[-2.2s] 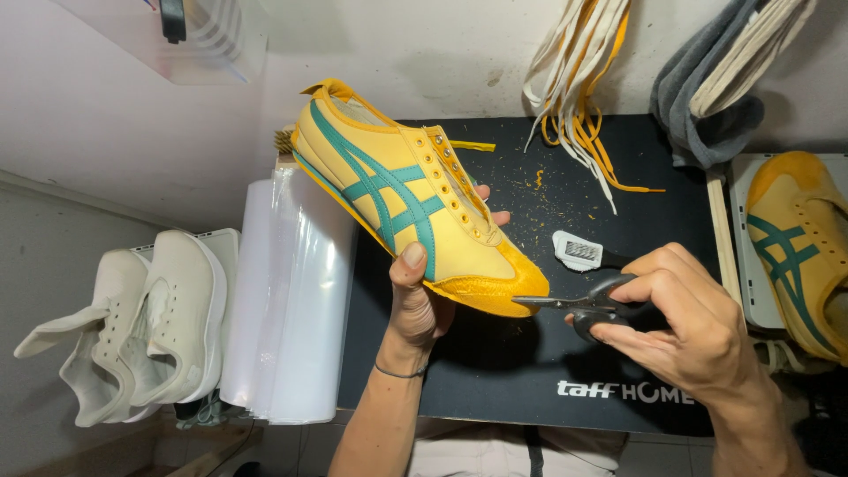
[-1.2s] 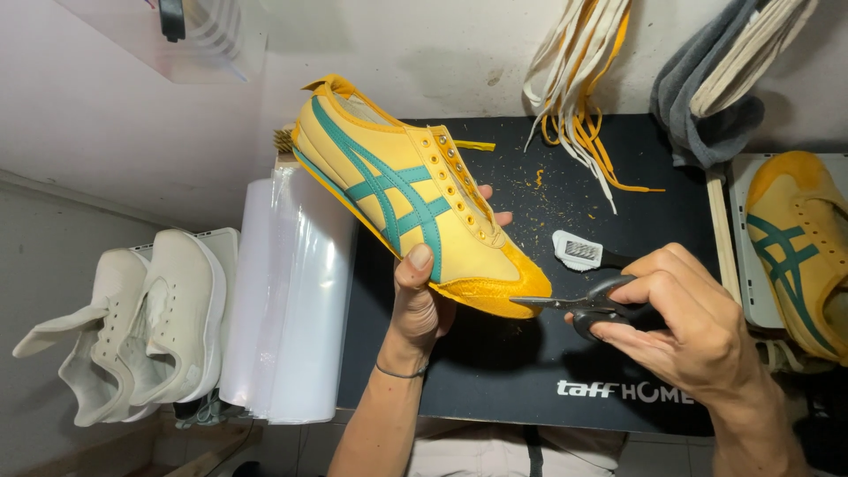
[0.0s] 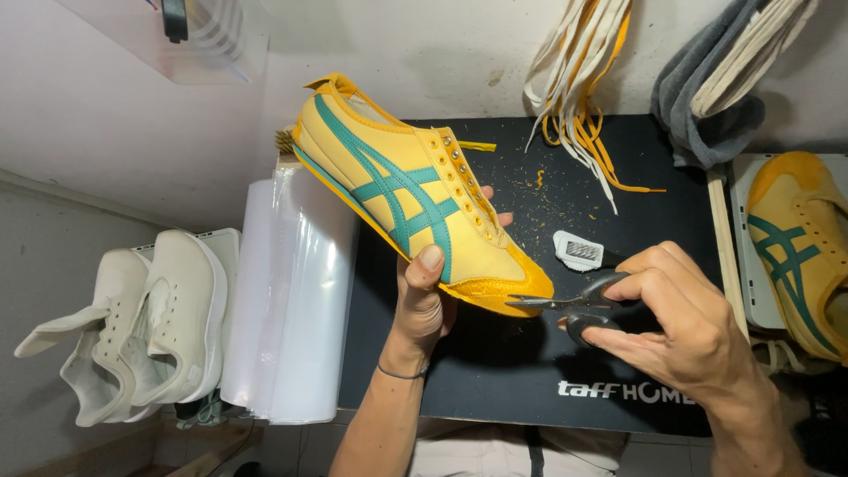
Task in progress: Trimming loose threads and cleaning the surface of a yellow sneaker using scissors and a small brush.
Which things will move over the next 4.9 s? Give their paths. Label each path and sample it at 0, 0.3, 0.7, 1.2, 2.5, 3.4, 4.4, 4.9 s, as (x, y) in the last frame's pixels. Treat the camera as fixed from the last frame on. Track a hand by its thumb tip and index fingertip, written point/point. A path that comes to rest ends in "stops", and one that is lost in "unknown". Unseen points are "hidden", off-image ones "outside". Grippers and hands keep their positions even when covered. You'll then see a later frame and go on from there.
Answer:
black-handled scissors: (580, 305) (579, 305) (579, 303) (578, 301) (573, 294) stops
left hand: (438, 251)/(462, 183) (442, 252)/(460, 183) (447, 251)/(463, 183) (451, 251)/(465, 185) (459, 243)/(468, 186) (473, 240)/(470, 188) stops
right hand: (579, 330)/(615, 300) (582, 322)/(616, 299) (576, 326)/(616, 297) (579, 321)/(614, 294) (577, 311)/(611, 286) (576, 312)/(609, 282) (575, 307)/(609, 280) (569, 309)/(609, 282)

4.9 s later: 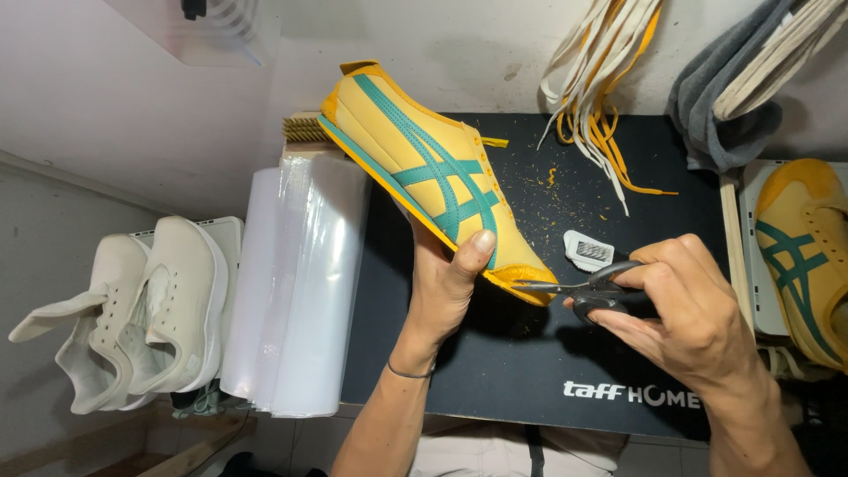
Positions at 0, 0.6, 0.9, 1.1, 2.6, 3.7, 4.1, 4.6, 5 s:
yellow sneaker with green stripes: (435, 188) (432, 189) (428, 196) (428, 202) (432, 205) (446, 209) (442, 211) (444, 212) (451, 211)
black-handled scissors: (587, 289) (599, 290) (629, 279) (631, 285) (599, 323) (604, 306) (590, 317) (582, 316) (578, 316)
left hand: (490, 232)/(469, 175) (483, 229)/(466, 175) (457, 243)/(475, 177) (432, 254)/(471, 171) (423, 252)/(467, 171) (397, 235)/(473, 168) (385, 228)/(472, 167) stops
right hand: (582, 310)/(625, 283) (585, 306)/(639, 287) (604, 298)/(665, 284) (607, 321)/(657, 291) (574, 342)/(635, 316) (574, 334)/(632, 313) (566, 346)/(625, 316) (563, 331)/(618, 307) (562, 339)/(612, 300)

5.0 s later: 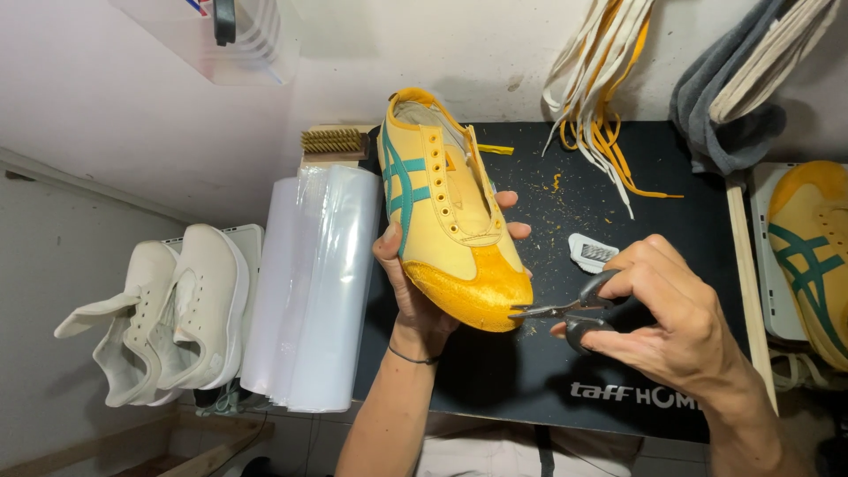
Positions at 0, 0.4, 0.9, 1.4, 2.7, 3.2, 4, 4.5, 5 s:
yellow sneaker with green stripes: (452, 213) (452, 215) (453, 215) (452, 214) (447, 211) (444, 210) (438, 208) (434, 207) (430, 206)
left hand: (393, 224)/(476, 173) (395, 225)/(478, 173) (398, 225)/(480, 173) (401, 224)/(478, 174) (407, 228)/(481, 179) (409, 229)/(482, 180) (412, 235)/(475, 178) (414, 240)/(471, 177) (417, 242)/(468, 176)
right hand: (560, 336)/(608, 297) (567, 332)/(607, 306) (564, 339)/(609, 304) (576, 331)/(614, 305) (581, 334)/(619, 308) (574, 337)/(621, 306) (580, 337)/(622, 309) (585, 337)/(625, 308) (586, 332)/(628, 304)

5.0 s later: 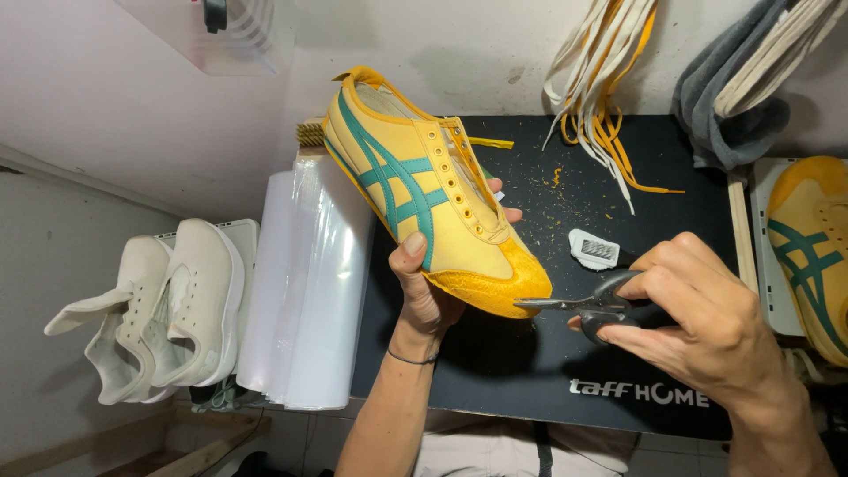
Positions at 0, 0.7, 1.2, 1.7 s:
left hand: (418, 239)/(469, 170) (428, 240)/(466, 170) (416, 238)/(456, 166) (393, 223)/(469, 164)
right hand: (589, 330)/(631, 302) (583, 323)/(625, 300) (563, 329)/(626, 295) (545, 320)/(595, 292)

